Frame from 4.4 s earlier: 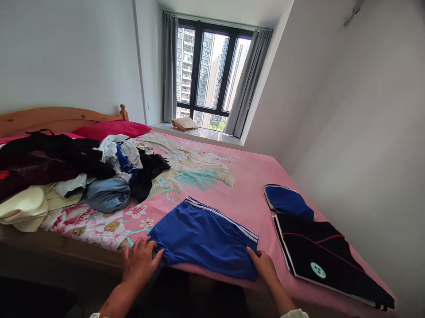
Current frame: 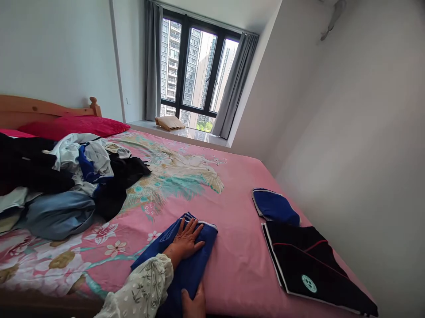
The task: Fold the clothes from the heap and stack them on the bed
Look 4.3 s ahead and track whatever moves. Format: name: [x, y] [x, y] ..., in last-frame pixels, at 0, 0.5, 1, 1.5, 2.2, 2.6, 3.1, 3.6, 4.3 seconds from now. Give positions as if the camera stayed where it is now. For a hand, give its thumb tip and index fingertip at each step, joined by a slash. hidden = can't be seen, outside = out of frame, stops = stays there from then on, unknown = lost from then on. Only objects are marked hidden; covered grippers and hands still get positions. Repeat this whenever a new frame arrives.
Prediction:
blue shorts with white stripes: [183, 261] [186, 261] [207, 248] [186, 269] [191, 267] [187, 291] [203, 261] [197, 266] [196, 263]
left hand: [204, 241]/[204, 224] [208, 235]/[205, 223] [174, 238]/[183, 230] [161, 260]/[175, 268] [177, 264]/[178, 269] [170, 292]/[174, 285] [180, 278]/[176, 253] [196, 242]/[202, 229] [192, 225]/[189, 222]
right hand: [184, 281]/[193, 269] [193, 281]/[200, 260] [185, 239]/[183, 225] [199, 258]/[195, 251] [224, 289]/[209, 290] [223, 282]/[204, 274] [227, 255]/[223, 252] [203, 246]/[204, 234] [202, 252]/[207, 235]

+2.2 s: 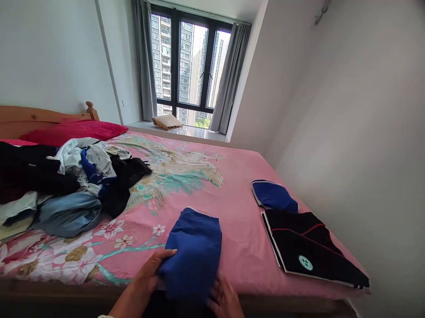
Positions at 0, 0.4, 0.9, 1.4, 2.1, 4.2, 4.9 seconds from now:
blue shorts with white stripes: [193, 254] [189, 272] [203, 247] [199, 252] [199, 251] [203, 254] [191, 244]
left hand: [180, 251]/[180, 255] [173, 273]/[176, 267] [182, 262]/[179, 242] [197, 232]/[202, 220] [192, 217]/[190, 214] [205, 241]/[209, 232] [153, 219]/[164, 215]
right hand: [224, 270]/[211, 273] [222, 263]/[205, 258] [225, 240]/[222, 238] [203, 235]/[204, 224] [204, 240]/[207, 225] [223, 252]/[225, 245] [162, 233]/[174, 212]

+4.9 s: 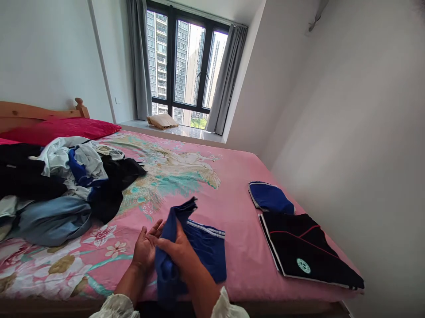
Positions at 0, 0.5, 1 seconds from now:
blue shorts with white stripes: [189, 252] [158, 263] [164, 261]
left hand: [148, 226]/[161, 221] [96, 228]/[99, 228] [183, 233]/[189, 222]
right hand: [160, 243]/[171, 218] [216, 246]/[222, 238] [213, 244]/[216, 240]

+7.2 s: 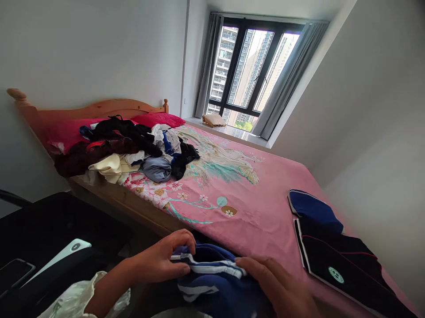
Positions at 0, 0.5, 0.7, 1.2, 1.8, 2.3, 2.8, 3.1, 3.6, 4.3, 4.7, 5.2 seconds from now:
blue shorts with white stripes: [216, 283] [253, 250] [261, 253] [262, 258] [271, 258] [256, 230] [229, 194] [230, 205] [225, 210] stops
left hand: [192, 274]/[196, 257] [216, 261]/[219, 223] [217, 255]/[224, 237] [214, 267]/[214, 235] [213, 239]/[213, 238] [203, 209]/[206, 211] [190, 192]/[197, 193] [203, 207]/[212, 206] [213, 209]/[209, 197] [215, 188]/[213, 183] [217, 183]/[217, 180] [221, 184]/[222, 183]

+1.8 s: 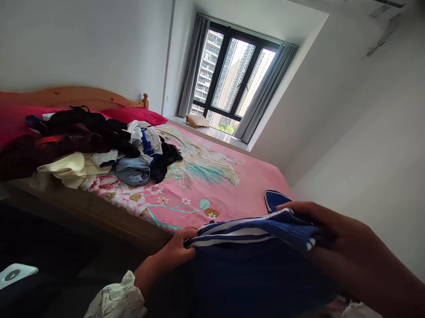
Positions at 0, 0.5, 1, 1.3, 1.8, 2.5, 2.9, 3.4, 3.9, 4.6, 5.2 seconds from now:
blue shorts with white stripes: [256, 265] [240, 236] [212, 199] [213, 210] [208, 216] [208, 215] [211, 215] [209, 217] [212, 214] [212, 212] [211, 209]
left hand: [197, 250]/[196, 249] [186, 217]/[189, 219] [172, 198]/[179, 199] [185, 214]/[195, 212] [195, 215]/[192, 202] [198, 193]/[196, 187] [200, 187]/[200, 184] [204, 189]/[205, 187] [209, 190]/[210, 192] [211, 199]/[211, 193] [229, 220]/[227, 211]
right hand: [295, 238]/[282, 215] [284, 204]/[280, 194] [260, 223]/[250, 216] [254, 223]/[247, 218] [234, 221]/[235, 215] [229, 220]/[236, 213] [229, 220]/[235, 213] unknown

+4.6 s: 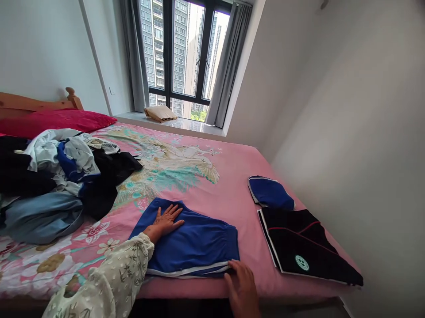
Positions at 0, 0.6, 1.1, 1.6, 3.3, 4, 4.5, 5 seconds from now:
blue shorts with white stripes: [186, 240] [181, 242] [173, 246] [159, 255] [155, 281] [200, 274] [290, 257] [261, 253]
left hand: [184, 220]/[183, 209] [209, 249]/[206, 232] [195, 251]/[198, 236] [149, 290]/[159, 284] unknown
right hand: [225, 276]/[226, 265] [232, 247]/[228, 242] unknown

